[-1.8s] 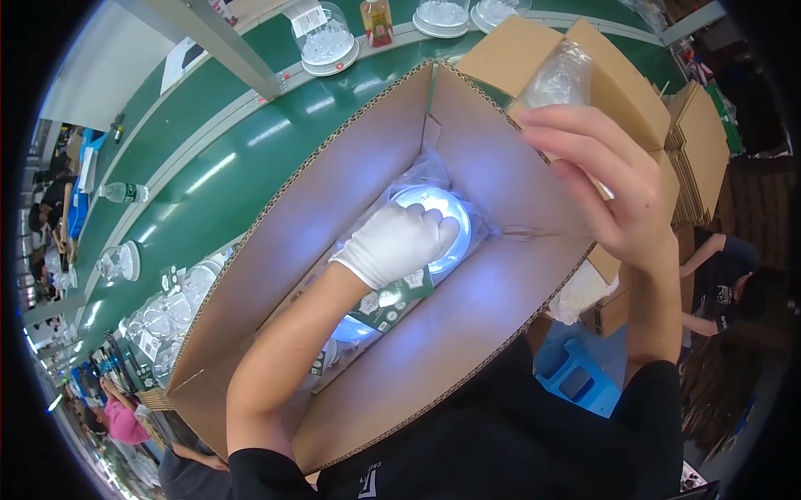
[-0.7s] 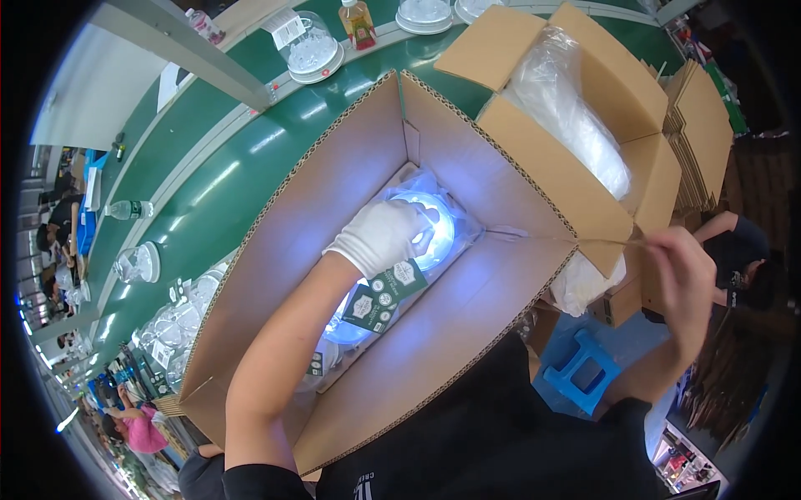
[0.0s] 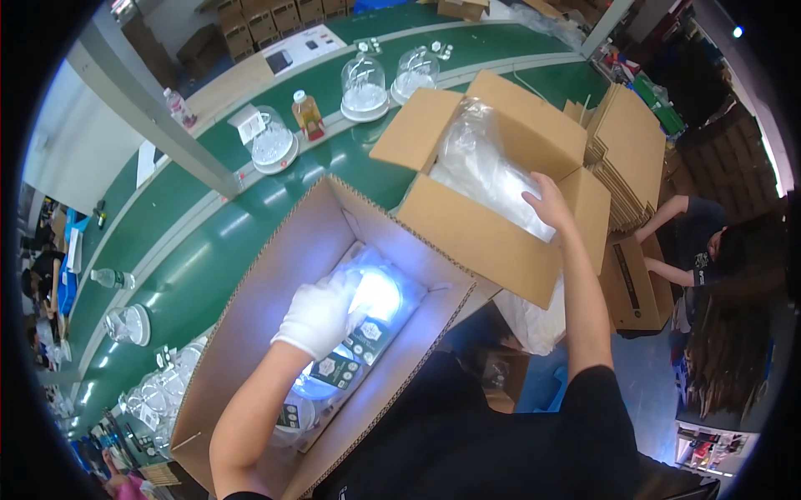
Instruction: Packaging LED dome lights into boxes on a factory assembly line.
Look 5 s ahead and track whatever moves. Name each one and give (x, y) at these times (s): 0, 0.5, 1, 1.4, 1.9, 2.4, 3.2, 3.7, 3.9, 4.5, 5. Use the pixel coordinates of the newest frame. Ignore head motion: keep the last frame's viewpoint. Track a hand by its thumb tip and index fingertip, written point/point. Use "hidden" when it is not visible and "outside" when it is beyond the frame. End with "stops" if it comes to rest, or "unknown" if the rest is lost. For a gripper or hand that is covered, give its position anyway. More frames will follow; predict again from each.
clear plastic bag: (491, 169) (499, 159) (496, 160) (495, 167) (543, 151) (372, 234) (352, 389) (318, 376) (320, 364) (342, 372) (329, 368)
left hand: (367, 305)/(348, 288) (339, 398)/(331, 370) (359, 414)/(353, 378) (360, 424)/(354, 388) (355, 417)/(352, 380) (232, 362)/(228, 348) (241, 464)/(241, 465) (235, 454)/(220, 433) (269, 430)/(239, 394) (279, 447)/(248, 407) (294, 438)/(250, 388)
right hand: (525, 192)/(534, 176) (537, 167)/(540, 165) (528, 171)/(540, 159) (528, 159)/(543, 145) (609, 95)/(616, 87) (282, 461)/(253, 465) (401, 311)/(342, 288) (302, 293)/(288, 295) (305, 289)/(297, 289) (421, 274)/(370, 249) (414, 304)/(341, 282)

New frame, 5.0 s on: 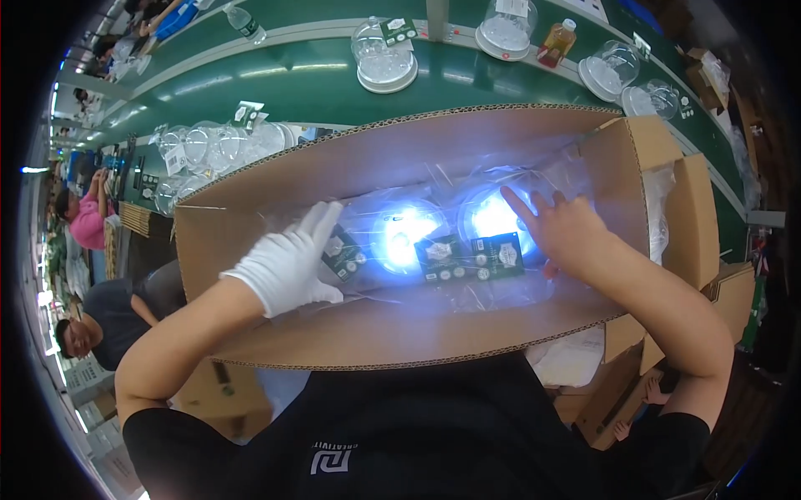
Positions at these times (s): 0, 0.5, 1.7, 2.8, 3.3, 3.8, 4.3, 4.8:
long printed cardboard box: (413, 240) (413, 240) (443, 248) (403, 255) (420, 274) (388, 304) (377, 273) (377, 273)
LED dome light with green tag: (384, 57) (384, 57) (429, 79) (326, 123) stops
left hand: (326, 287)/(329, 205) (293, 288)/(333, 212) (410, 61)/(412, 53) (253, 223)/(273, 194) (279, 398)/(271, 337) (293, 381)/(292, 332) (336, 266)/(353, 236) (335, 273)/(343, 258)
right hand: (550, 265)/(513, 190) (531, 312)/(526, 235) (487, 369)/(488, 335) (472, 393)/(511, 324) (476, 360)/(500, 341) (506, 320)/(501, 306) (468, 252)/(459, 229) (481, 240)/(466, 218)

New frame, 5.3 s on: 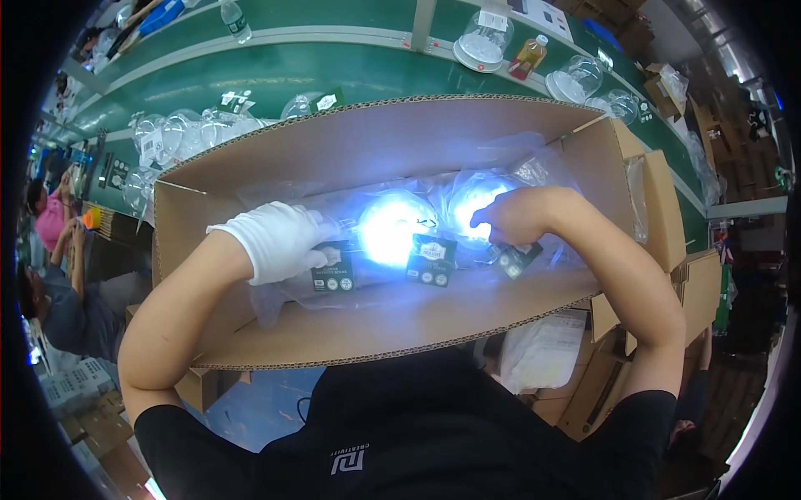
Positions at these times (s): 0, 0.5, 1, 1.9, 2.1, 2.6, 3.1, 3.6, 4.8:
long printed cardboard box: (394, 235) (394, 235) (452, 228) (616, 421) (588, 482) (579, 475) (569, 429) (558, 418) (565, 361)
clear plastic bag: (407, 244) (401, 242) (550, 349) stops
LED dome light with green tag: (486, 212) (518, 354) stops
LED dome light with green tag: (315, 250) (604, 367) stops
left hand: (322, 258)/(324, 240) (283, 275)/(291, 202) (212, 305)/(224, 240) (329, 371)/(349, 314) (353, 394)/(376, 339) (380, 399)/(405, 349) (381, 307)/(386, 292) (368, 302)/(369, 292) (325, 292)/(332, 283)
right hand: (494, 235)/(476, 216) (528, 240)/(505, 172) (438, 351)/(472, 312) outside outside outside (622, 453)/(611, 458) (578, 441)/(577, 450) (606, 344)/(607, 350)

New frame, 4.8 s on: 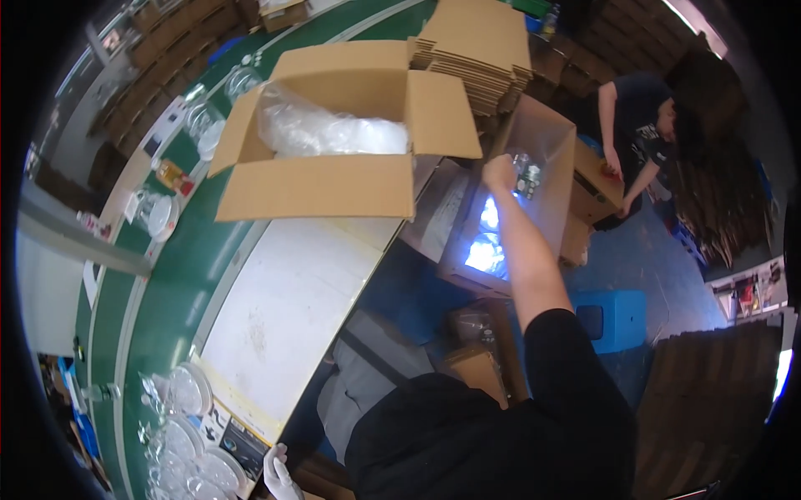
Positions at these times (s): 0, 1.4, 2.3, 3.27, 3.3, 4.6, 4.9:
long printed cardboard box: (513, 206) (493, 246) stops
left hand: (275, 456)/(277, 444) (289, 440)/(290, 431) (297, 437)/(296, 427) (309, 461)/(308, 453) (310, 456)/(309, 448) (170, 424)/(153, 420) (150, 376)/(149, 378)
right hand: (492, 163)/(502, 163) (492, 200)/(505, 188) (491, 212)/(504, 208) (486, 239)/(488, 223) (487, 242)/(489, 224) (512, 205)/(506, 195) (404, 302)/(397, 301)

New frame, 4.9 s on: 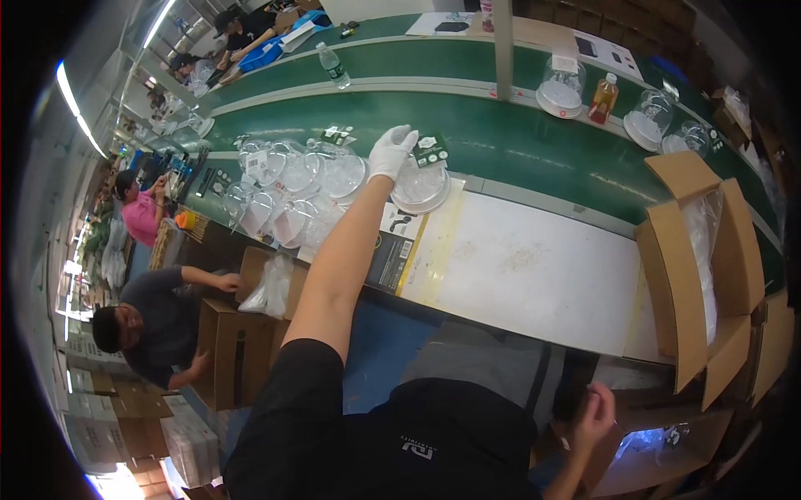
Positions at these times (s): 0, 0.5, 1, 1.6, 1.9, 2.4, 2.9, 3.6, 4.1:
LED dome light with green tag: (418, 177) (439, 191) (450, 206) (505, 286) (499, 286) (493, 285) (504, 288) (499, 286) (501, 282)
left hand: (412, 133)/(403, 129) (424, 155)/(426, 146) (456, 155)/(443, 156) (499, 267)/(498, 259) (516, 276)/(514, 264) (498, 296)/(478, 254) (520, 298)/(522, 251) (496, 338)/(500, 310) (514, 290)/(523, 278)
right hand: (596, 394)/(595, 387) (561, 393)/(560, 388) (563, 393)/(560, 389) (512, 342)/(555, 303) (487, 330)/(535, 296) (481, 327)/(529, 296) (492, 327)/(528, 282) (491, 322)/(535, 280) (498, 314)/(536, 280)

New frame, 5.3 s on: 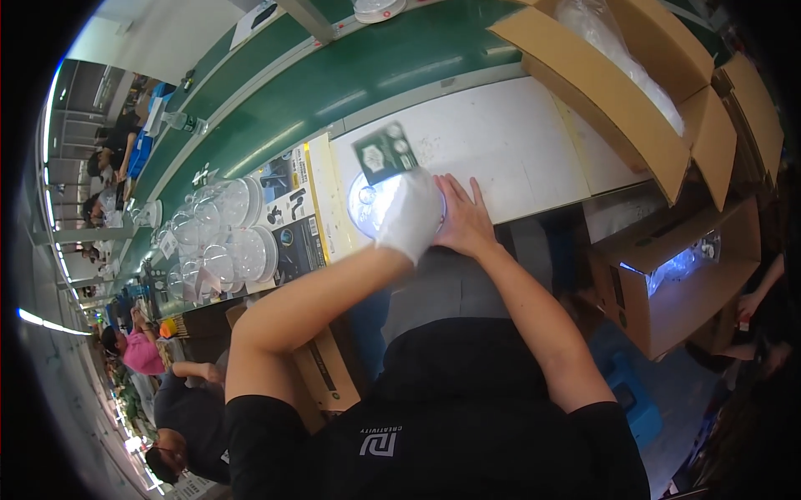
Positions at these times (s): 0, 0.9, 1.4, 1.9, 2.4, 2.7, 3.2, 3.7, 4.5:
LED dome light with green tag: (390, 204) (386, 204) (388, 204) (394, 207) (364, 231) (355, 236) (350, 242) stops
left hand: (425, 214)/(422, 189) (425, 210)/(422, 184) (437, 211)/(423, 207) (370, 178)/(368, 161) (296, 244)/(294, 214) (289, 257)/(291, 226) (348, 254)/(302, 228) (342, 256)/(303, 226) (340, 259)/(301, 231)
right hand: (421, 240)/(438, 177) (420, 240)/(437, 179) (419, 242)/(436, 179) (417, 248)/(434, 179) (398, 267)/(408, 201) (392, 256)/(399, 205) (398, 253)/(395, 223) stops

